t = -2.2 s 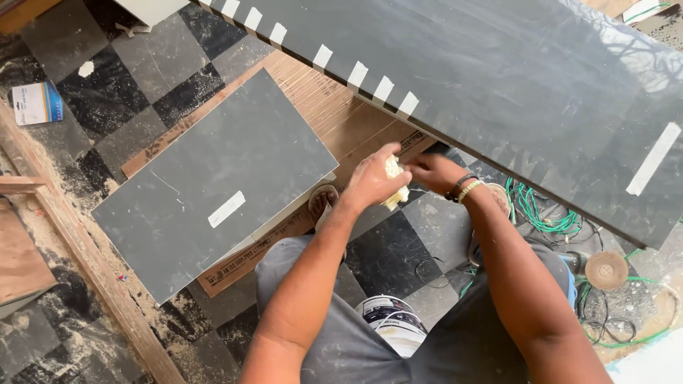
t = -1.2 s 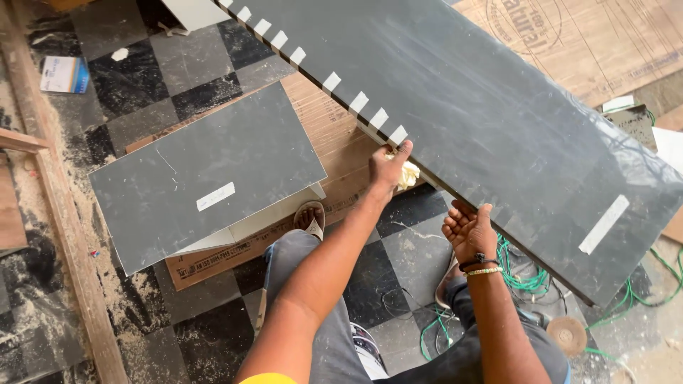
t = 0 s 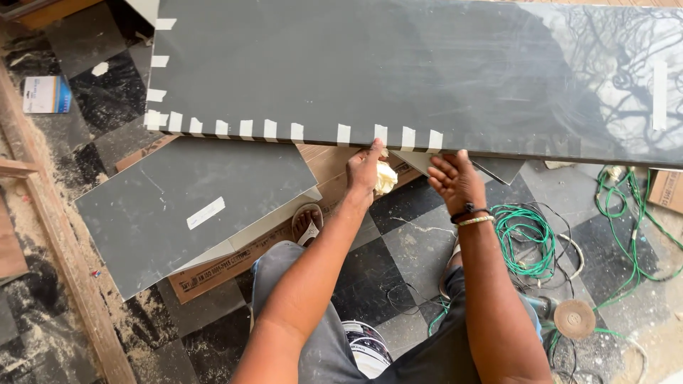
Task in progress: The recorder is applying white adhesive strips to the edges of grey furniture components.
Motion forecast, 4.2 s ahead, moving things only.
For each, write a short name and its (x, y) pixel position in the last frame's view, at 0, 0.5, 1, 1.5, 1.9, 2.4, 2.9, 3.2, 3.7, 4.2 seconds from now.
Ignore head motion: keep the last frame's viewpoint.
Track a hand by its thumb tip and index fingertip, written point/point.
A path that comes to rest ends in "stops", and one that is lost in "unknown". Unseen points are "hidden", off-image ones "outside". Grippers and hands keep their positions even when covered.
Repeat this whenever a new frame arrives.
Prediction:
crumpled wad of masking tape: (384, 177) (385, 178) (388, 196) (397, 213) (397, 206) (395, 202) (396, 206) (393, 202) (389, 208) (390, 212)
white tape strip: (435, 140) (435, 140) (435, 140) (441, 152) (438, 152) (440, 153) (436, 161) (435, 162) hidden hidden
left hand: (380, 139)/(382, 156) (374, 143)/(379, 159) (384, 161)/(388, 173) (403, 192)/(408, 191) (403, 181)/(408, 181) (400, 179)/(406, 178) (402, 182)/(407, 182) (401, 180)/(405, 177) (404, 173)/(400, 186) (402, 190)/(409, 175)
right hand: (464, 150)/(445, 154) (453, 142)/(437, 151) (444, 167)/(444, 185) (433, 163)/(440, 141) (434, 160)/(441, 141) (449, 147)/(451, 148) (437, 145)/(438, 143) (441, 154)/(442, 154) (411, 187)/(422, 166) (412, 174)/(408, 190)

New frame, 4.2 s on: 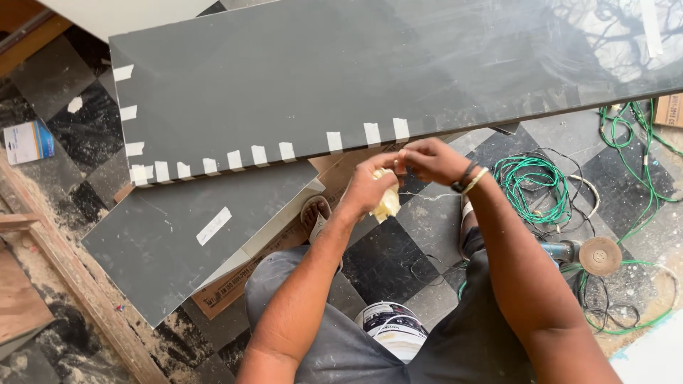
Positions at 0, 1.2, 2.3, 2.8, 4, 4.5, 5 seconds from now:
crumpled wad of masking tape: (386, 198) (387, 191) (389, 188) (371, 178) (379, 177) (358, 160) (345, 167)
white tape strip: (371, 133) (371, 133) (371, 133) (371, 133) (371, 133) (374, 123) (376, 114)
left hand: (395, 174)/(399, 157) (400, 157)/(395, 168) (402, 153)/(395, 165) (380, 142)/(379, 146) (396, 166)/(400, 128) (354, 137)/(360, 127) (337, 121)/(349, 136)
right hand: (401, 155)/(401, 173) (416, 118)/(414, 120) (416, 114)/(417, 112) (395, 106)/(395, 99) (391, 167)/(394, 171) (417, 108)/(408, 113) (380, 133)/(380, 105)

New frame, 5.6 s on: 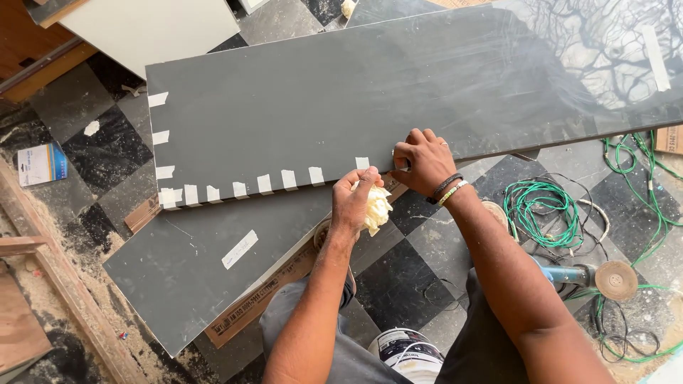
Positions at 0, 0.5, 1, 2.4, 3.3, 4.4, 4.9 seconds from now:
crumpled wad of masking tape: (375, 208) (376, 209) (377, 209) (386, 218) (407, 178) (420, 213) (390, 194)
left hand: (373, 168)/(379, 179) (375, 172)/(380, 181) (375, 171)/(381, 180) (393, 197)/(404, 181) (380, 176)/(391, 148) (453, 250)/(428, 168) (389, 172)/(397, 171)
right hand: (393, 176)/(401, 160) (393, 176)/(398, 160) (391, 152)/(396, 150) (404, 207)/(402, 205) (389, 191)/(391, 158) (442, 144)/(436, 137) (406, 169)/(381, 166)

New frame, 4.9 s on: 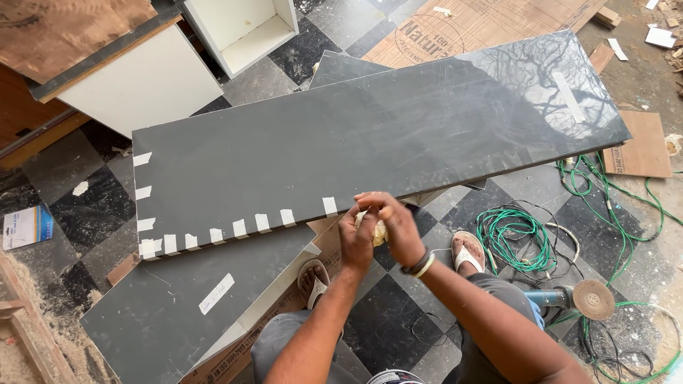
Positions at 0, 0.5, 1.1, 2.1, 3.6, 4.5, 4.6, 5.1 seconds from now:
crumpled wad of masking tape: (375, 228) (368, 223) (364, 225) (364, 225) (361, 228) (360, 225) (362, 223) (365, 239)
left hand: (372, 209)/(379, 207) (341, 209)/(372, 207) (332, 204)/(362, 187) (332, 204)/(365, 189) (333, 203)/(366, 192) (345, 197)/(367, 204) (345, 198)/(366, 203) (348, 216)/(359, 208)
right hand: (385, 204)/(364, 203) (362, 229)/(359, 197) (367, 227)/(355, 205) (363, 224)/(355, 200) (362, 223)/(350, 207) (359, 211)/(352, 196) (367, 207)/(356, 194) (352, 204)/(340, 193)

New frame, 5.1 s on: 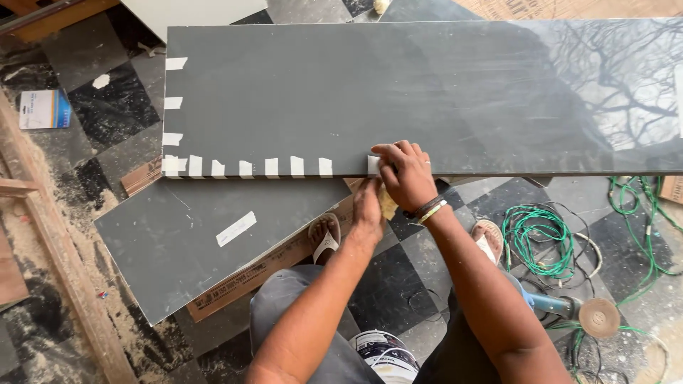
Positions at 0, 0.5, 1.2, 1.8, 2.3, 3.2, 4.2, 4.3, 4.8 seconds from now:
long grey laminated panel: (438, 99) (424, 99) (411, 129) stops
crumpled wad of masking tape: (386, 203) (395, 216) (396, 211) (400, 213) (378, 235) (399, 269) hidden hidden hidden
white tape strip: (374, 165) (377, 172) (374, 174) (384, 178) hidden hidden hidden hidden hidden
white tape strip: (326, 166) (326, 166) (326, 166) (326, 166) (326, 166) (326, 166) (332, 217) (333, 210) (345, 210)
left hand: (374, 176)/(385, 170) (385, 189)/(393, 182) (387, 188)/(392, 188) (397, 194)/(400, 187) (383, 227)/(366, 203) (429, 265)/(400, 256) (435, 233)/(414, 224) unknown
right hand: (384, 165)/(374, 150) (380, 180)/(373, 165) (376, 176)/(373, 169) (392, 175)/(395, 172) (387, 218)/(386, 192) (355, 196)/(353, 178) (365, 186)/(365, 180) (364, 179)/(366, 176) (368, 176)/(368, 170)

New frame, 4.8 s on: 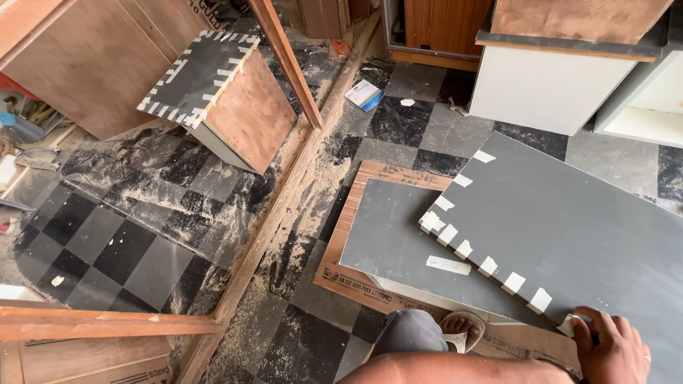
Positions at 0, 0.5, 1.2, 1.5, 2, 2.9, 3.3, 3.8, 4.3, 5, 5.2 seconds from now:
crumpled wad of masking tape: hidden hidden hidden hidden outside (494, 312) (484, 307) (471, 296) (470, 303) (476, 340) (463, 342)
white tape strip: (568, 324) (576, 341) (587, 354) (591, 360) (600, 370) (567, 353) (565, 338) (550, 327) (539, 319) hidden hidden
right hand: (578, 321)/(583, 317) (588, 329)/(594, 333) (609, 364)/(612, 361) (591, 377)/(592, 370) (585, 366)/(591, 366) (553, 343)/(561, 324) (534, 355)/(554, 332) (533, 335)/(547, 327) (535, 320)/(544, 320) (492, 346)/(496, 348) (486, 349)/(487, 341)

